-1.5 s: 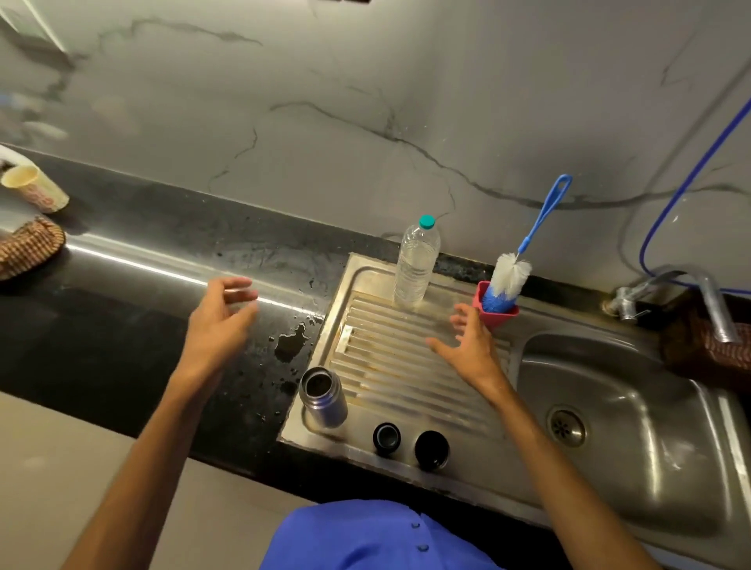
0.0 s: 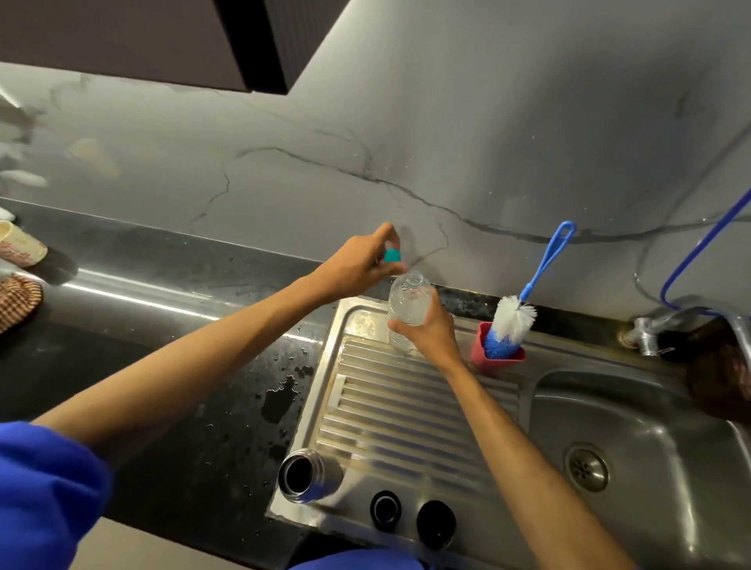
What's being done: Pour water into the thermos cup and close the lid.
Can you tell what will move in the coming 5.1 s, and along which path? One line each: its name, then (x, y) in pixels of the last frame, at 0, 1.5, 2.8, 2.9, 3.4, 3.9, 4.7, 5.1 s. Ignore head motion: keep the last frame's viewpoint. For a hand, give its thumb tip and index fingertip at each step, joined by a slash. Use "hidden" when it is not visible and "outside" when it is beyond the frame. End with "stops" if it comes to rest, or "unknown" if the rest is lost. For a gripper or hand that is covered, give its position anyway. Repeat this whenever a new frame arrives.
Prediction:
clear plastic water bottle: (408, 310) (408, 313) outside outside outside outside outside outside
teal bottle cap: (391, 255) (329, 324) stops
steel thermos flask: (309, 475) (309, 475) (574, 412) (583, 419) (601, 387) (742, 492) outside (730, 470)
left hand: (406, 266)/(392, 248) (260, 436)/(270, 405) (603, 451)/(625, 428) (604, 459)/(630, 433) (586, 441)/(621, 416) outside outside outside
right hand: (388, 324)/(417, 290) (388, 334)/(405, 306) outside outside outside outside outside outside

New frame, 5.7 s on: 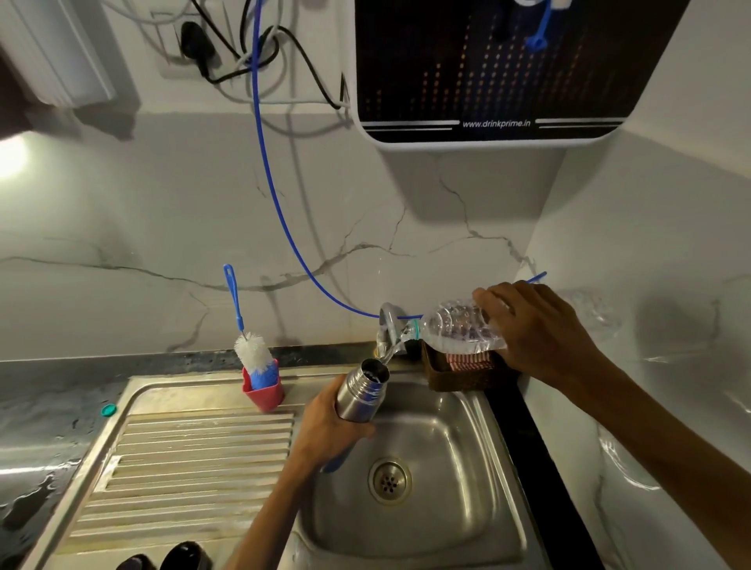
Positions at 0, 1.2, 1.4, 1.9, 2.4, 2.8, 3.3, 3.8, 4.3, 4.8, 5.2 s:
clear plastic water bottle: (493, 322) (496, 318) (497, 320) (496, 321) (501, 316) (503, 312) (503, 308) (504, 308) (508, 304) stops
steel thermos flask: (354, 408) (344, 420) (343, 422) (341, 426) (343, 429) (344, 431) (338, 430) (340, 436) (342, 433) (357, 412) (361, 402)
left hand: (377, 432)/(359, 382) (365, 445)/(349, 398) (361, 446)/(348, 401) (358, 448)/(346, 404) (365, 450)/(349, 405) (366, 452)/(349, 404) (355, 453)/(343, 409) (359, 458)/(344, 410) (361, 456)/(346, 410) (376, 436)/(361, 389) (380, 427)/(365, 383)
right hand: (500, 337)/(486, 292) (497, 330)/(479, 290) (500, 333)/(480, 292) (497, 332)/(479, 292) (504, 328)/(484, 288) (509, 326)/(487, 281) (507, 315)/(487, 276) (511, 317)/(488, 277) (514, 314)/(490, 273) (518, 305)/(492, 271) (520, 300)/(492, 270)

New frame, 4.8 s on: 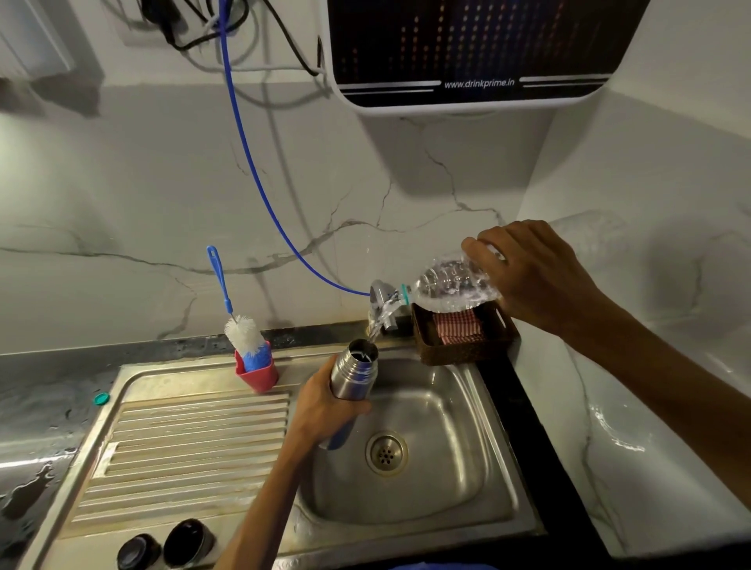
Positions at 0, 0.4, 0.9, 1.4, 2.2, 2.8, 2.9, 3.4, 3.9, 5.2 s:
clear plastic water bottle: (499, 271) (499, 271) (468, 304) (457, 311) (454, 314) (372, 366) (344, 380) (165, 381) (164, 354) (163, 350)
steel thermos flask: (350, 387) (353, 377) (361, 370) (357, 377) (354, 379) (262, 416) (222, 432) outside outside outside
left hand: (369, 409)/(352, 364) (372, 400)/(356, 358) (382, 391)/(365, 349) (378, 399)/(361, 358) (375, 399)/(358, 360) (287, 437)/(264, 404) (248, 452)/(222, 421) outside outside outside
right hand: (505, 273)/(478, 240) (507, 268)/(478, 238) (469, 318)/(453, 274) (446, 332)/(449, 288) (441, 339)/(441, 287) (358, 400)/(367, 349) (327, 415)/(340, 363) (143, 409)/(168, 364) (143, 370)/(175, 340) (91, 399)/(77, 394)

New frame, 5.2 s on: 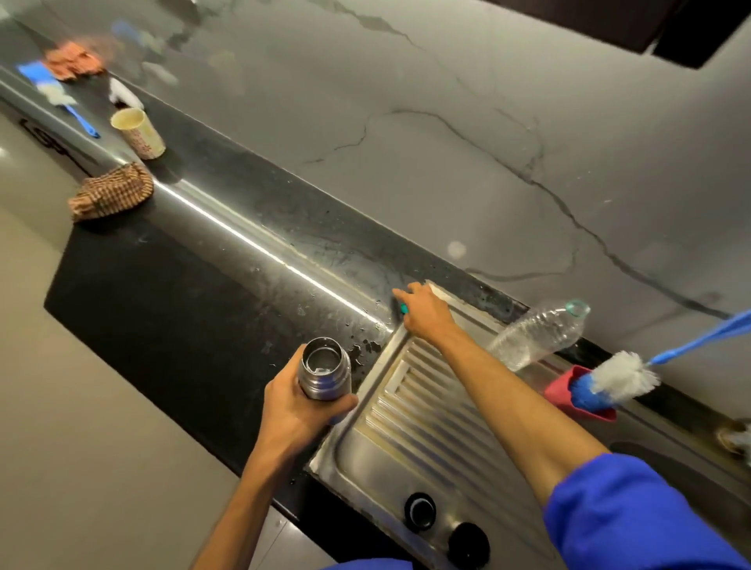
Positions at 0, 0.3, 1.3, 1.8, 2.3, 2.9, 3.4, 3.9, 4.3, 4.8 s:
clear plastic water bottle: (536, 336) (536, 336) (536, 336) (536, 336) (536, 336) (536, 336) (525, 343) stops
teal bottle cap: (404, 309) (403, 318) (583, 301) (591, 312) (575, 304) (579, 308) (583, 312) (566, 312) (574, 300) (567, 310)
steel thermos flask: (324, 373) (313, 376) (391, 397) (391, 408) (385, 409) (392, 417) (389, 419) stops
left hand: (358, 410)/(336, 362) (348, 412)/(325, 363) (416, 437)/(399, 386) (416, 446)/(401, 395) (408, 448)/(397, 395) (414, 458)/(403, 404) (413, 459)/(401, 405) (408, 460)/(395, 406) stops
right hand: (411, 314)/(399, 297) (411, 324)/(400, 315) (575, 310)/(591, 306) (577, 317)/(583, 328) (560, 310)/(581, 289) (573, 300)/(571, 295) (567, 300)/(572, 306) (571, 305)/(564, 304) (565, 306)/(565, 292) (551, 310)/(566, 308)

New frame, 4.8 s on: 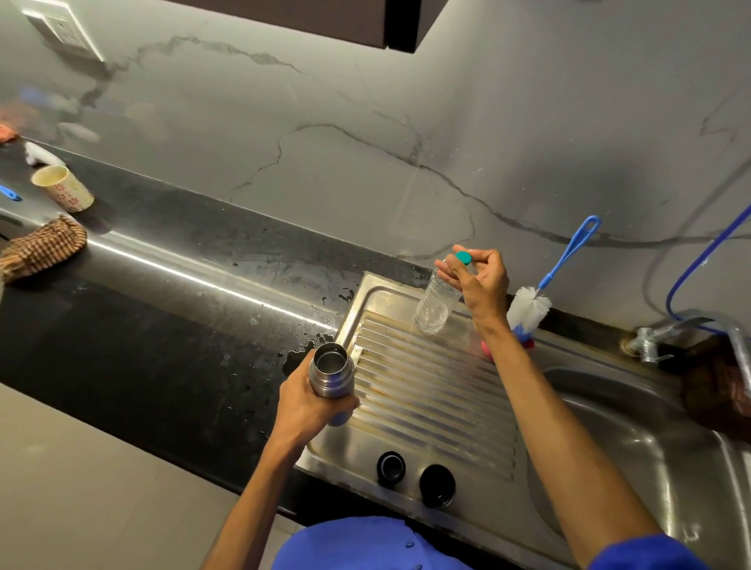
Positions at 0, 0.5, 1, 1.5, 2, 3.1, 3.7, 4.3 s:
steel thermos flask: (333, 380) (312, 406) (292, 444) (358, 434) (409, 419) (395, 423) (377, 439) (369, 446)
black thermos stopper: (391, 468) (391, 468) (376, 386) (376, 407) (439, 398) hidden (393, 434) (373, 429)
steel and black cup lid: (438, 485) (438, 485) (438, 485) (438, 485) (438, 485) (438, 485) (438, 485) (434, 404)
left hand: (359, 410)/(340, 368) (342, 436)/(319, 390) (324, 469)/(298, 421) (377, 473)/(366, 416) (438, 458)/(419, 396) (435, 443)/(421, 395) (400, 469)/(394, 408) (393, 472)/(382, 434)
right hand: (450, 260)/(465, 258) (443, 327)/(464, 313) (373, 377)/(368, 367) (374, 431)/(366, 374) (422, 404)/(445, 386) (434, 365)/(441, 386) (409, 421)/(394, 406) (430, 412)/(455, 398)

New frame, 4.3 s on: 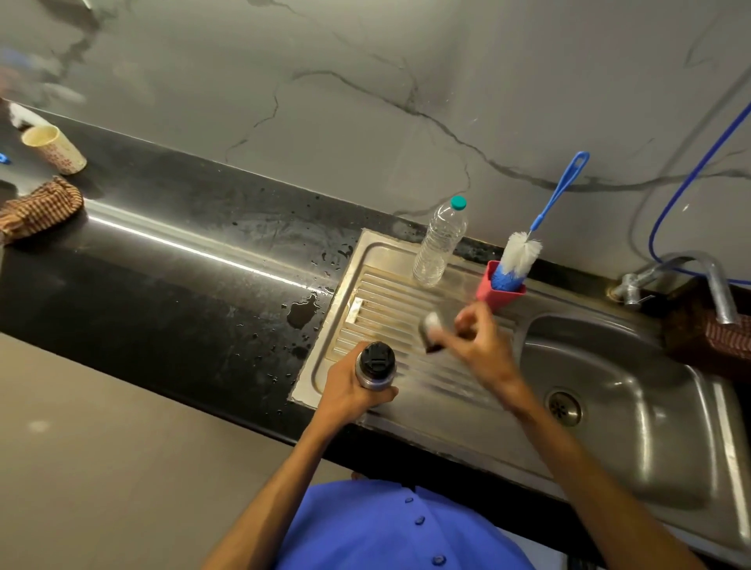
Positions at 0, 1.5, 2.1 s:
steel thermos flask: (374, 374) (370, 377) (360, 369)
steel and black cup lid: (434, 331) (371, 368) (364, 365)
left hand: (396, 396)/(386, 362) (389, 396)/(380, 371) (392, 375)/(377, 366)
right hand: (430, 335)/(453, 324) (367, 393)/(358, 348) (351, 354)/(365, 353)

